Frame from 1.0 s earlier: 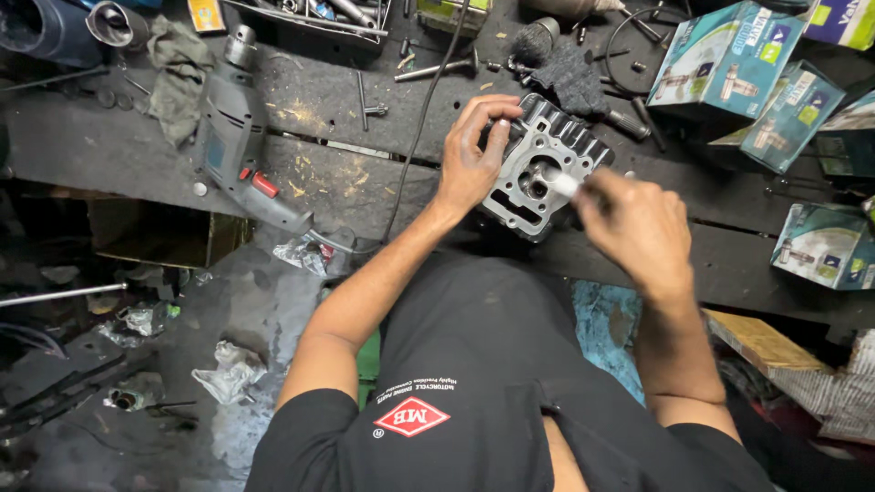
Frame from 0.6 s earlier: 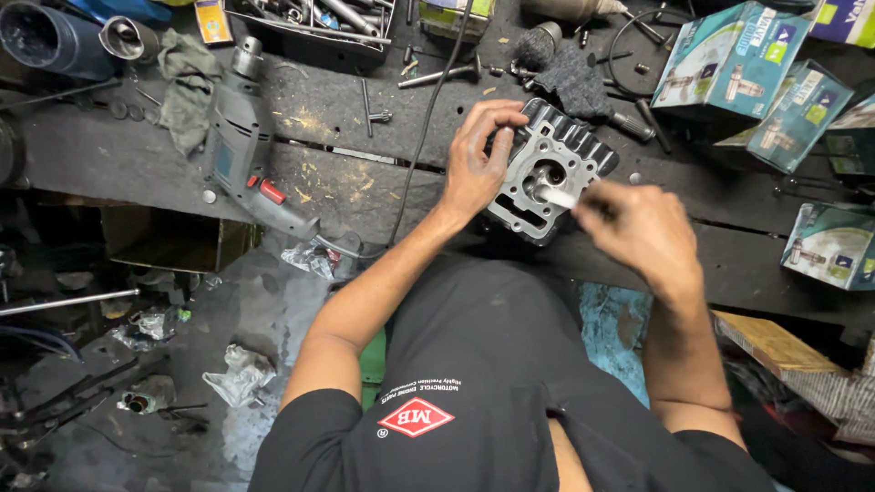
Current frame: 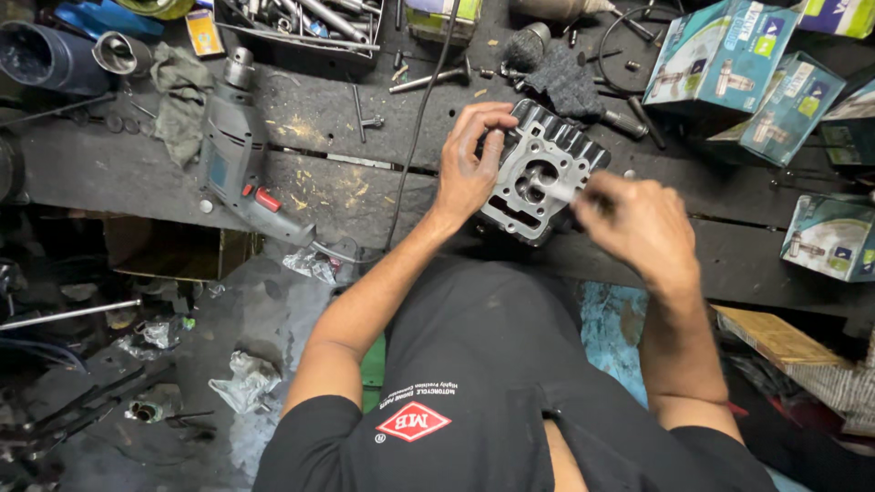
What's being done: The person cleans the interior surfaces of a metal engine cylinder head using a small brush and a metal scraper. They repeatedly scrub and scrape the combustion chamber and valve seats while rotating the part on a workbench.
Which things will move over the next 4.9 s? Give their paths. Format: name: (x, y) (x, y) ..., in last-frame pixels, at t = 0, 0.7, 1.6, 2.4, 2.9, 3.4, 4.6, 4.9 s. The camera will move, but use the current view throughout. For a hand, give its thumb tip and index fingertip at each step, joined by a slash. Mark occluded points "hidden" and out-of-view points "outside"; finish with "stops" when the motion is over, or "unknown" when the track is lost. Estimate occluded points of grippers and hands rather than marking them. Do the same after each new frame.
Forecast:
metal scraper with yellowish handle: (588, 201) (588, 196) (588, 186) (580, 194) (577, 198) (582, 196) (583, 187) (564, 214)
left hand: (498, 131)/(507, 122) (497, 132)/(507, 123) (496, 133)/(506, 122) (495, 133)/(505, 123) (494, 133)/(506, 123) (495, 135)/(505, 124) (482, 124)/(488, 113) (481, 124)/(489, 114)
right hand: (579, 191)/(592, 187) (579, 190)/(588, 182) (577, 194)/(586, 186) (569, 197)/(578, 188) (566, 200)/(577, 194) (572, 197)/(583, 190) (567, 200)/(577, 195) (559, 209)/(569, 200)

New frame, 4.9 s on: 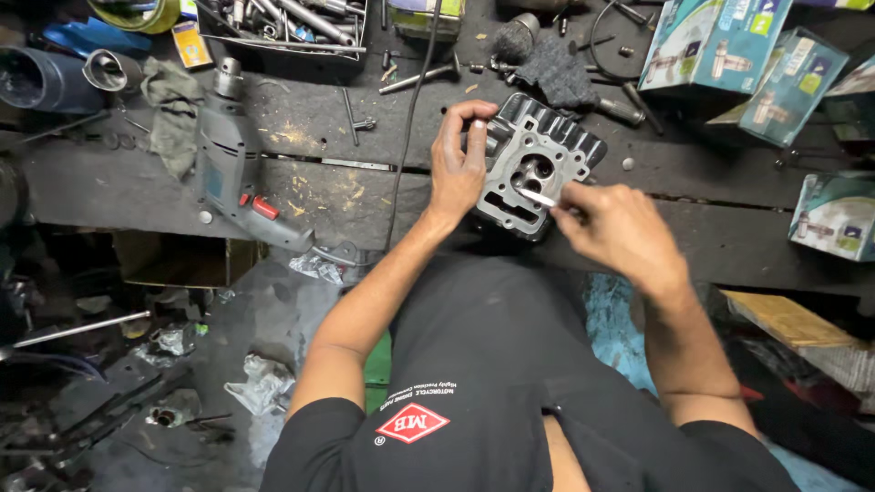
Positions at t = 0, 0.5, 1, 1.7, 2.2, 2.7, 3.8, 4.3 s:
metal engine cylinder head: (535, 169) (535, 167) (531, 171) (514, 180) (512, 181) (520, 156) (494, 158) (490, 164)
metal scraper with yellowish handle: (565, 209) (574, 198) (584, 231) (661, 211) (644, 137) stops
left hand: (477, 122)/(485, 111) (478, 125)/(486, 119) (475, 125)/(487, 119) (459, 130)/(470, 126) (459, 133)/(470, 128) (462, 100)/(461, 91) (411, 221)/(411, 212) (389, 190)/(379, 163)
right hand: (559, 205)/(569, 195) (566, 200)/(572, 190) (584, 234)/(587, 222) (659, 221)/(671, 199) (677, 205)/(670, 192) (579, 215)/(601, 165) (501, 198)/(503, 153) (536, 178)/(586, 136)

